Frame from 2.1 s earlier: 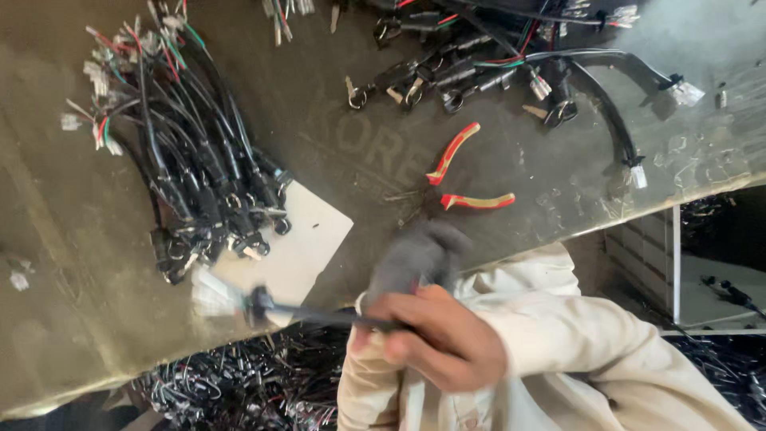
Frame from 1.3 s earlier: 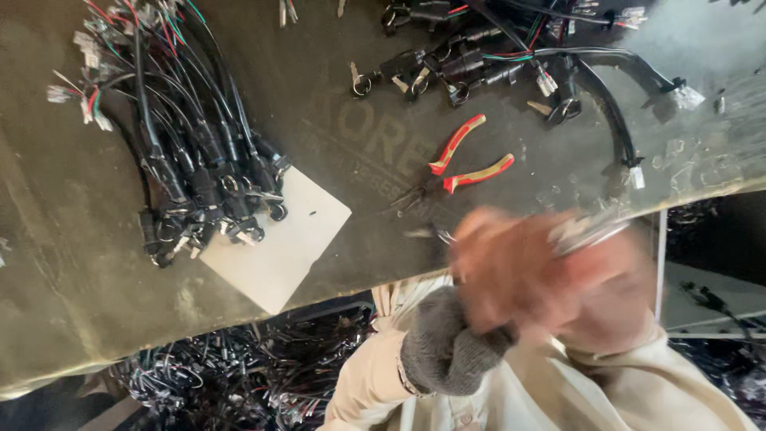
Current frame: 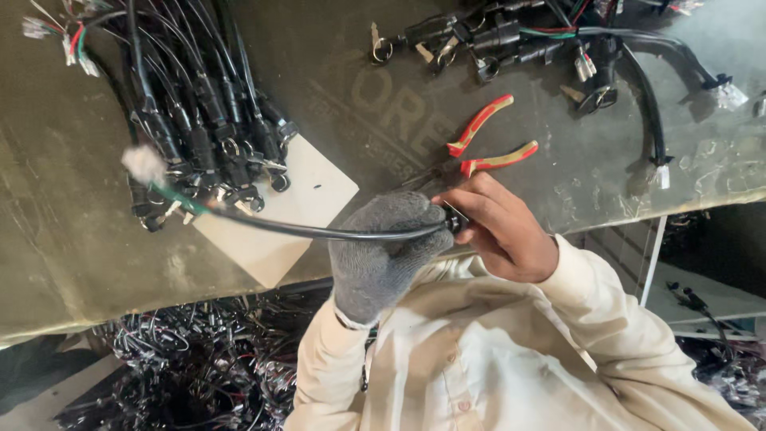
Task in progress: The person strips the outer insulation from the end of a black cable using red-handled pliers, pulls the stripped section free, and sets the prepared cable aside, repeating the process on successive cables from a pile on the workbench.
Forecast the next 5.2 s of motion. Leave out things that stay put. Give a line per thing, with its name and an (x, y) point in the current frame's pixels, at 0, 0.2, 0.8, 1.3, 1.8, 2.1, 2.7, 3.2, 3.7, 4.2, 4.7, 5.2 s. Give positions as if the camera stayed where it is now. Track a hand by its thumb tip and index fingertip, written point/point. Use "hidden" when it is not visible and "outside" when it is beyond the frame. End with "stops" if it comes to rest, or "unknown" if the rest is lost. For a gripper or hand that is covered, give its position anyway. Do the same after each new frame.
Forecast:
red and yellow handled pliers: (457, 160) (457, 160) (457, 160) (457, 160) (468, 161) (487, 200) (459, 216) (461, 229) (461, 229) (464, 227) (450, 220) (462, 151)
black cable with key switch: (329, 233) (329, 207) (354, 189) (375, 131) (394, 125) (482, 143) (472, 154) (477, 143) (472, 142) (544, 191) (488, 132) hidden
left hand: (443, 236)/(429, 217) (437, 233)/(428, 212) (454, 247)/(453, 205) (427, 209)/(445, 192) (399, 221)/(405, 189) (428, 249)/(418, 205) (445, 270)/(425, 203) (435, 251)/(400, 206) (421, 236)/(402, 207) (441, 277)/(446, 215) (427, 230)/(399, 176) (367, 191)/(313, 139)
right hand: (465, 233)/(445, 200) (464, 240)/(446, 207) (445, 236)/(452, 244) (455, 221)/(456, 191) (460, 186)/(477, 135) (463, 219)/(465, 210) (444, 221)/(450, 198) (458, 242)/(469, 210) (457, 238)/(468, 216) (419, 229)/(443, 207) (442, 224)/(450, 193) (596, 51)/(594, 38)

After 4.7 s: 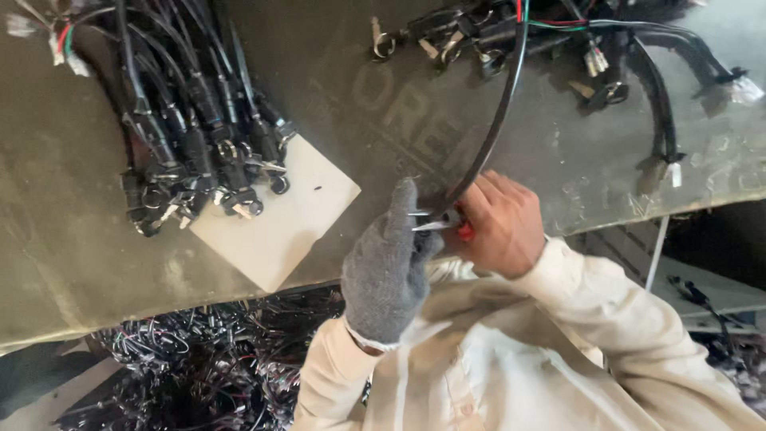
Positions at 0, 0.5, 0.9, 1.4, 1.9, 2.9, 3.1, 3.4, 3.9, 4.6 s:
red and yellow handled pliers: (455, 223) (467, 152) stops
black cable with key switch: hidden hidden (547, 134) (420, 309) (355, 240) (388, 145) (335, 218) (327, 261) (330, 202) (386, 252)
left hand: (432, 233)/(402, 178) (370, 195)/(313, 143) (485, 234)/(480, 222) (478, 248)/(467, 223) (380, 275)/(405, 245) (405, 221)/(415, 191) (421, 209)/(400, 184) (428, 236)/(411, 218) (444, 232)/(420, 193) (461, 292)/(468, 255)
right hand: (447, 226)/(454, 194) (606, 46)/(605, 32) (503, 176)/(520, 173) (461, 320)/(435, 291) (440, 258)/(457, 247) (440, 230)/(413, 187) (446, 230)/(448, 192) (454, 221)/(438, 192) (453, 232)/(438, 203) (465, 274)/(432, 245)

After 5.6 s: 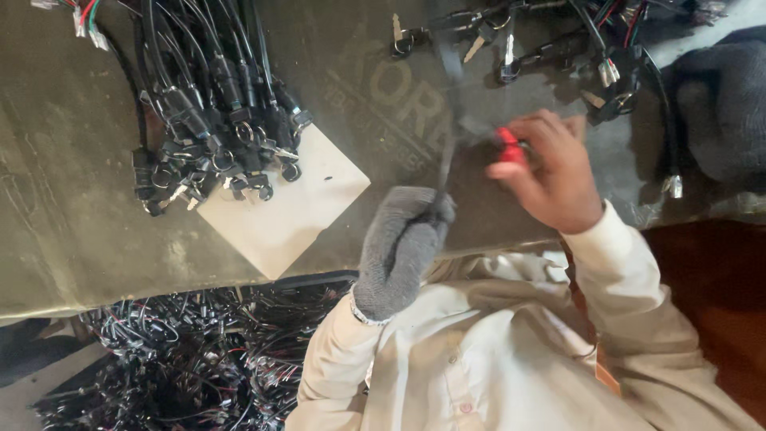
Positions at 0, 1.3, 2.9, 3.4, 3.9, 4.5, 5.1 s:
red and yellow handled pliers: (507, 145) (466, 224) (482, 154) stops
black cable with key switch: (451, 132) (472, 136) hidden hidden hidden hidden hidden
black cable with key switch: hidden hidden hidden (507, 175) (439, 263) (423, 273) (487, 138)
left hand: (421, 234)/(430, 209) (438, 239)/(409, 204) (415, 178)/(378, 127) (454, 243)/(464, 232) (435, 224)/(450, 207) (398, 282)/(425, 268) (438, 222)/(450, 196)
right hand: (481, 178)/(501, 140) (465, 234)/(477, 210) outside (517, 167)/(487, 163) (456, 287)/(445, 259) (453, 272)/(457, 224) (641, 123)/(589, 100)

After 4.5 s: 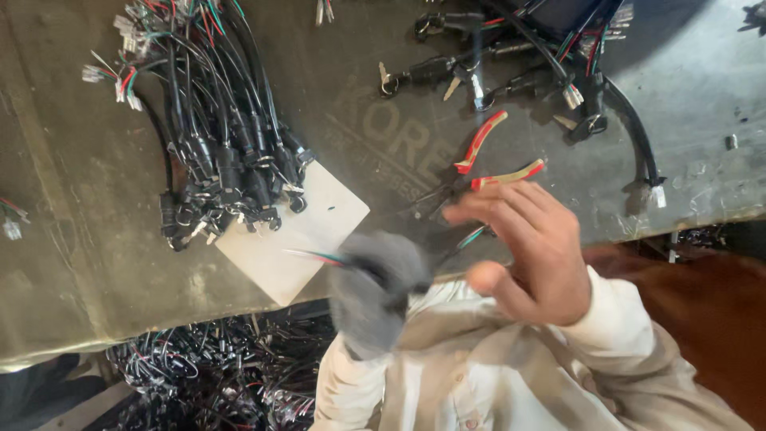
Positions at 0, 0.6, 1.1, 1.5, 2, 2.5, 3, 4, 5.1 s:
red and yellow handled pliers: (467, 177) (467, 177) (467, 177) (467, 177) (467, 177) (467, 177) (467, 177) (461, 240) (454, 248)
black cable with key switch: (413, 285) (468, 161) (374, 269) (347, 239) (350, 200) (357, 285) (371, 147) (487, 156) (466, 157)
left hand: (388, 293)/(417, 281) (430, 240)/(441, 216) (434, 253)/(426, 230) (454, 251)/(427, 222) (441, 234)/(430, 212) (466, 303)/(468, 270) (423, 234)/(430, 202) (447, 283)/(440, 237) (438, 256)/(402, 214)
right hand: (439, 282)/(444, 240) (602, 139)/(554, 122) (464, 245)/(450, 208) (472, 246)/(452, 217) (459, 236)/(449, 220) (464, 291)/(440, 289) (447, 261)/(443, 205) (439, 239)/(462, 217) (443, 256)/(459, 234)

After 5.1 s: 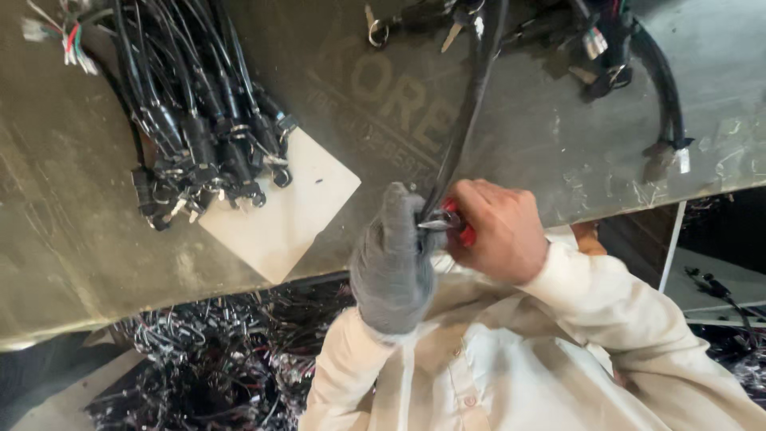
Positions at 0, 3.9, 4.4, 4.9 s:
red and yellow handled pliers: (454, 221) (466, 164) stops
black cable with key switch: (467, 120) (302, 82) stops
bunch of black cables with keys: (572, 17) outside (442, 21) (474, 18)
left hand: (436, 232)/(396, 188) (426, 190)/(414, 153) stops
right hand: (441, 230)/(458, 206) (461, 26)/outside (457, 65)/(480, 14) unknown

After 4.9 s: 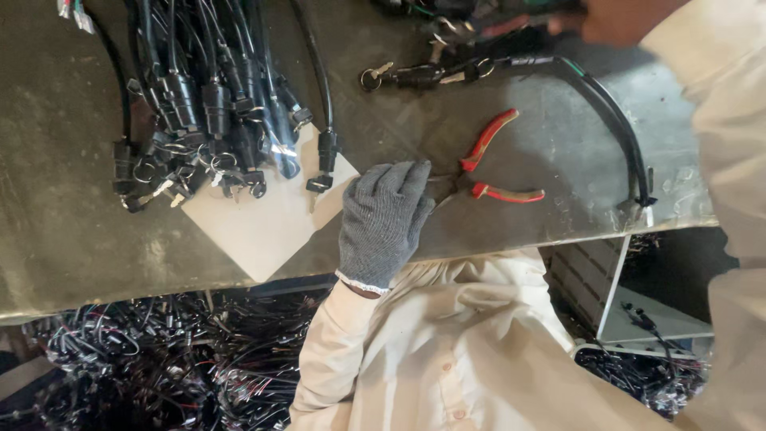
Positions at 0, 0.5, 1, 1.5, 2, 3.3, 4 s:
black cable with key switch: hidden hidden (547, 83) (544, 116) (500, 183) (556, 298) (379, 230)
bunch of black cables with keys: (489, 50) (518, 51) (546, 53) (547, 46) stops
left hand: (430, 203)/(424, 164) (431, 201)/(426, 162) (491, 218)/(516, 176) (470, 194)/(458, 142) (482, 256)/(483, 244) (530, 315)/(534, 318) (441, 224)/(428, 198)

